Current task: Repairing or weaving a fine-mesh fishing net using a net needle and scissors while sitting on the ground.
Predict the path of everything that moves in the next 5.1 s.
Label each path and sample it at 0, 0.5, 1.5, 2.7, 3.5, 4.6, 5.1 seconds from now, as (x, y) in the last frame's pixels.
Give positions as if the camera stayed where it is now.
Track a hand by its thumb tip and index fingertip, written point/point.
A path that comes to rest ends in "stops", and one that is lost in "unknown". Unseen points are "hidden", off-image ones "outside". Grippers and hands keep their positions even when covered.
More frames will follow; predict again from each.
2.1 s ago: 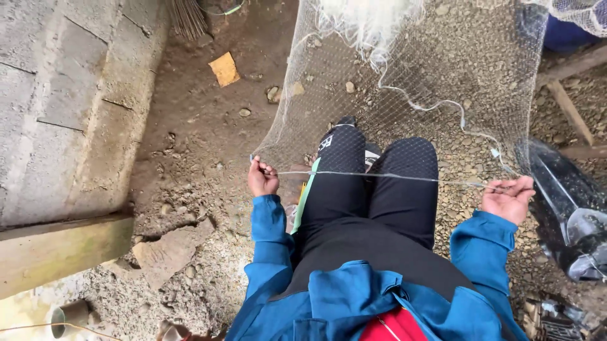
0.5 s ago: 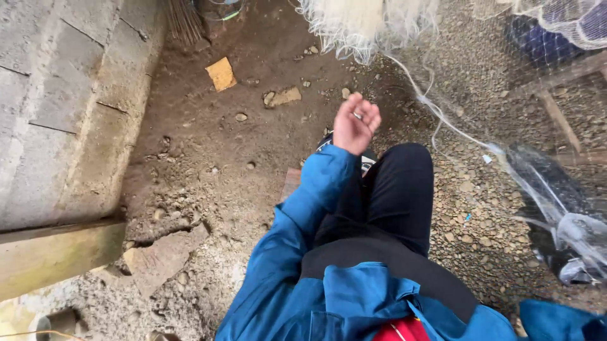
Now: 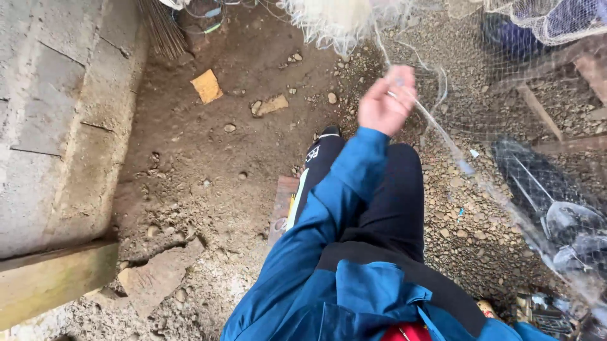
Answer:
white fine-mesh fishing net: (455, 81) (357, 101) (394, 103) (392, 113) (389, 114) (381, 108) (351, 91)
left hand: (388, 78)/(395, 65) (230, 128)/(225, 120) (250, 163)/(253, 162) (260, 159)/(265, 157) (263, 159)/(269, 156) (272, 164)/(278, 162) (304, 176)/(307, 174)

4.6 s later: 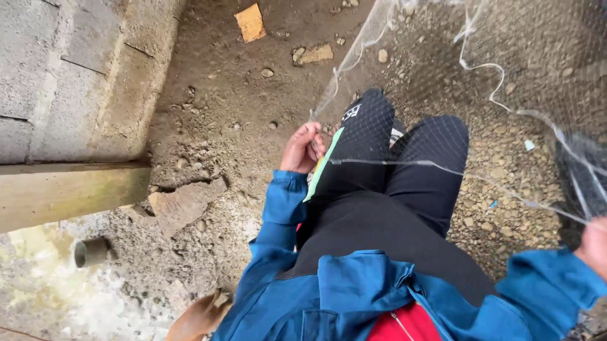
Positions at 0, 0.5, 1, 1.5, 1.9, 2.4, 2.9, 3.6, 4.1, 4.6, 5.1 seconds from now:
white fine-mesh fishing net: (455, 81) (427, 54) (474, 71) (461, 87) (478, 86) (485, 104) (510, 103) (502, 99) (492, 107) (513, 106) (542, 109)
yellow net needle: (330, 154) (330, 154) (330, 154) (330, 154) (330, 154) (330, 154) (330, 154) (330, 154) (330, 154) (367, 158) (369, 160)
left hand: (313, 127)/(320, 125) (347, 146)/(351, 144) (349, 134)/(354, 132) (341, 139)/(352, 132) (342, 135)/(342, 126) (364, 139)/(365, 136) (375, 139)/(375, 134) (370, 125)/(372, 120) (337, 161)/(336, 158) (354, 168)/(345, 164) (343, 167)/(349, 167)

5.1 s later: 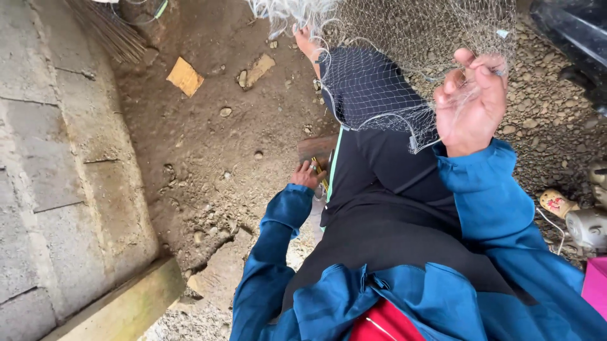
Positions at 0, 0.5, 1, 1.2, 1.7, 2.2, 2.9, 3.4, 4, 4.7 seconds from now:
white fine-mesh fishing net: (413, 57) (415, 61) (412, 59) (414, 60) (418, 56) (400, 48) (393, 45) (398, 59) (401, 59) (392, 57)
yellow net needle: (319, 173) (317, 185) (349, 138) (397, 114) (424, 106) (445, 121) (422, 127) (474, 223) (476, 231) (477, 234)
left hand: (318, 178)/(324, 175) (302, 181)/(307, 176) (334, 135)/(338, 122) (378, 113)/(382, 100) (385, 110)/(399, 89) (419, 116)/(437, 113) (441, 125)/(446, 114) (493, 205)/(514, 219) (486, 210)/(515, 223) (485, 210)/(515, 223)
right hand: (481, 73)/(483, 66) (494, 70)/(490, 64) (475, 81)/(479, 78) (480, 84)/(482, 81) (474, 91)/(473, 87) (448, 103)/(447, 101) (447, 101)/(447, 106) (454, 103)/(460, 97) (453, 102)/(454, 96) (445, 109)/(450, 98)

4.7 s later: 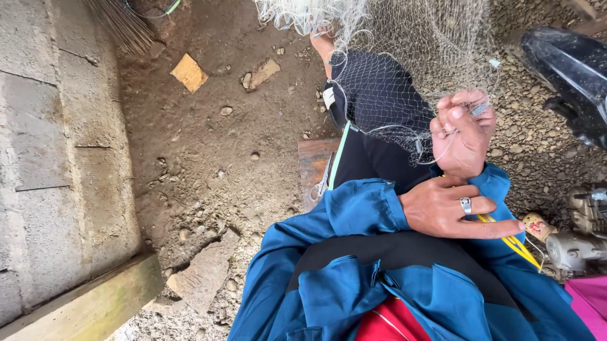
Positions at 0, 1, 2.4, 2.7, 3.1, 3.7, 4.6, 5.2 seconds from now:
white fine-mesh fishing net: (408, 57) (404, 59) (399, 52) (400, 55) (397, 55) (387, 47) (375, 46) (380, 52)
yellow net needle: (491, 224) (492, 235) (407, 136) (385, 126) (376, 125) (410, 109) (387, 130) (296, 78)
left hand: (487, 212)/(518, 224) (483, 222)/(517, 234) (408, 149)/(415, 137) (375, 133)/(389, 119) (373, 128)/(391, 115) (396, 117)/(412, 112) (375, 129)/(389, 122) (279, 93)/(271, 79)
right hand: (456, 111)/(462, 101) (435, 110)/(447, 77) (427, 112)/(438, 71) (425, 115)/(435, 69) (422, 117)/(431, 70) (407, 115)/(438, 69) (410, 115)/(408, 70) (415, 111)/(419, 64)

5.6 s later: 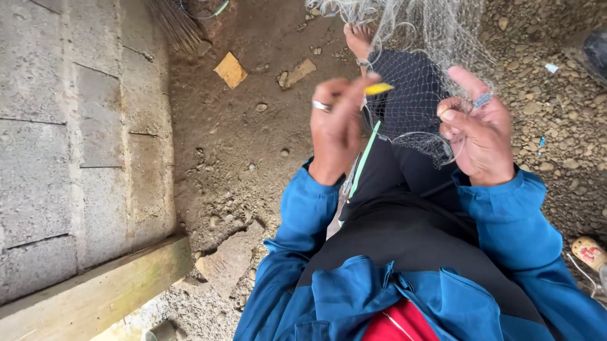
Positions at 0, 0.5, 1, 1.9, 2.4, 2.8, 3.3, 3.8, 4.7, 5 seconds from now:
white fine-mesh fishing net: (417, 57) (419, 57) (418, 57) (416, 57) (416, 58) (413, 58) (405, 57) (402, 57) (394, 66) (395, 66)
yellow net needle: (360, 93) (382, 118) (384, 118) (386, 120) (387, 120) (397, 120) (426, 193) (386, 212) (400, 217) (404, 220)
left hand: (360, 97)/(369, 78) (385, 125)/(407, 109) (392, 118)/(412, 111) (395, 121)/(408, 113) (394, 121)/(405, 112) (401, 125)/(412, 116) (424, 211)/(440, 213) (384, 214)/(399, 214) (401, 220)/(415, 219) (406, 223)/(420, 221)
right hand: (449, 116)/(457, 71) (444, 114)/(451, 70) (437, 117)/(452, 73) (441, 118)/(440, 81) (441, 114)/(447, 90) (439, 119)/(438, 89) (426, 126)/(432, 82) (417, 128)/(429, 85) (406, 139)/(407, 100) (411, 141)/(414, 101)

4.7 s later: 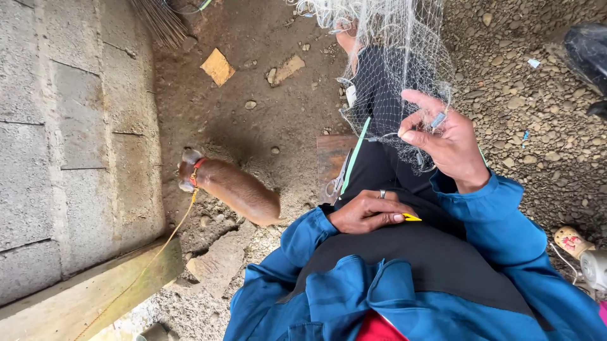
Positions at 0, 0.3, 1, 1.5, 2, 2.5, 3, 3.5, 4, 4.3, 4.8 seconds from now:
white fine-mesh fishing net: (394, 62) (394, 62) (405, 54) (406, 53) (403, 51) (410, 52) (410, 48) (410, 54) (409, 52) (410, 52) (401, 57)
yellow net needle: (398, 216) (403, 219) (378, 136) (384, 131) (384, 132) (410, 129) (420, 167) (369, 123) (397, 160) (398, 256) (402, 207)
left hand: (400, 219)/(414, 218) (404, 222)/(419, 221) (386, 137)/(401, 125) (386, 134)/(404, 125) (384, 135)/(403, 127) (410, 132)/(429, 132) (418, 163)/(437, 149) (392, 122)/(406, 123) (432, 173)/(444, 179) (394, 264)/(411, 267) (402, 204)/(415, 208)
right hand: (405, 137)/(406, 97) (410, 139)/(413, 98) (429, 130)/(441, 80) (433, 132)/(434, 81) (432, 138)/(436, 84) (424, 134)/(454, 78) (422, 128)/(452, 76) (433, 133)/(433, 81) (423, 135)/(429, 82) (426, 130)/(431, 84) (417, 142)/(416, 99)

